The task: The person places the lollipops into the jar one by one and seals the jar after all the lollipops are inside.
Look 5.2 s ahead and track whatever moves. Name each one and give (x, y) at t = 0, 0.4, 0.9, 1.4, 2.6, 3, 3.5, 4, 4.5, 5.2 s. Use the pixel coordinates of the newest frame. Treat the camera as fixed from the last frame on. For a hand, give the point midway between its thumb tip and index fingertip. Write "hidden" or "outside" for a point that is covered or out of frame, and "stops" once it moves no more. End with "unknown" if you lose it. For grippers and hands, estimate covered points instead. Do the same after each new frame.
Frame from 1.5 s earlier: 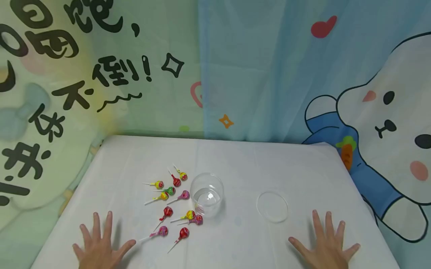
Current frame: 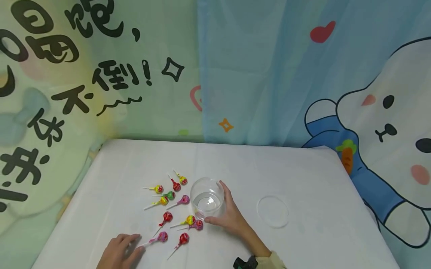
pink lollipop: (160, 238) (160, 237) (161, 236) (154, 233) (176, 204) (200, 189) (211, 198) stops
left hand: (155, 240) (155, 241) (157, 237) (152, 227) (169, 197) (195, 183) (195, 178) (169, 182) (153, 194) (156, 189)

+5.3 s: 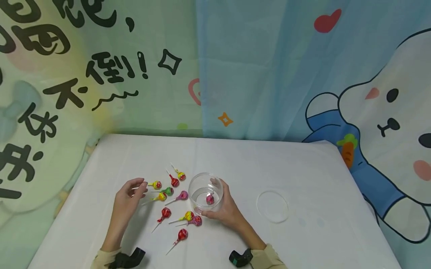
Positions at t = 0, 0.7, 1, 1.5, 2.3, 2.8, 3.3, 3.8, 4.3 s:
red lollipop: (174, 181) (174, 181) (173, 181) (174, 181) (186, 186) (202, 187) (195, 197) stops
left hand: (158, 179) (177, 169) (179, 169) (182, 168) (185, 177) (201, 178) (205, 177) (187, 179) (181, 182)

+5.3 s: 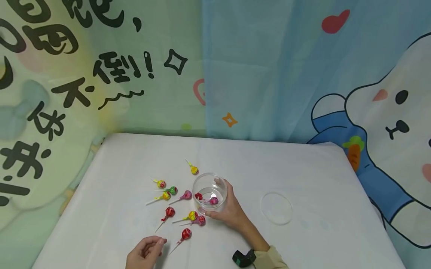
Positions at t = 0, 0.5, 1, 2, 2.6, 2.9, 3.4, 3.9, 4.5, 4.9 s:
red lollipop: (184, 236) (184, 236) (184, 236) (181, 239) (178, 236) (178, 236) (178, 208) (192, 192) (200, 191) (210, 203)
left hand: (173, 235) (177, 239) (183, 240) (189, 234) (180, 229) (179, 226) (177, 197) (192, 184) (200, 183) (200, 186)

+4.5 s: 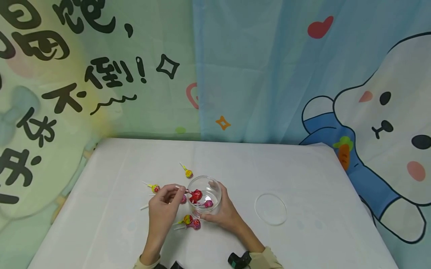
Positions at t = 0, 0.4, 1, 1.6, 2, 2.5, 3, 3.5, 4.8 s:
red lollipop: (194, 194) (205, 205) stops
left hand: (194, 186) (194, 189) (175, 196) (161, 204) (158, 208) (160, 211) (169, 220) (168, 224) (169, 214)

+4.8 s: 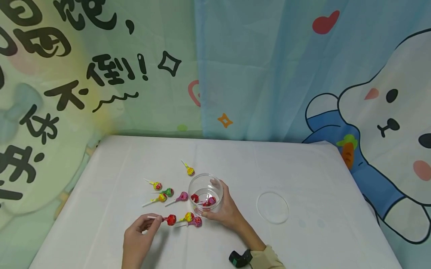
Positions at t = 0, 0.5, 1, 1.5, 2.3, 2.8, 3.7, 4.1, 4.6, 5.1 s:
red lollipop: (168, 220) (177, 204) (186, 193) (191, 189) (199, 211) stops
left hand: (171, 212) (178, 197) (187, 186) (192, 183) (180, 181) (165, 193) (173, 218) (177, 218) (186, 222) (185, 218)

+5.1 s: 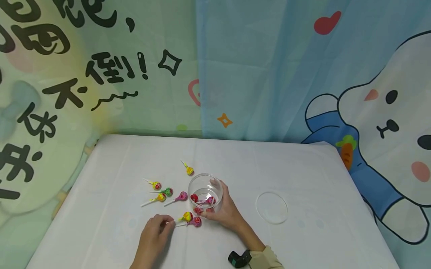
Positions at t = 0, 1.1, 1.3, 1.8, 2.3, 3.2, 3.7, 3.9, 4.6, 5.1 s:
yellow lollipop: (185, 217) (174, 199) (179, 194) (198, 186) (205, 199) stops
left hand: (184, 218) (173, 195) (177, 190) (197, 182) (186, 181) (174, 199) (179, 209) (181, 213) (195, 219) (196, 220)

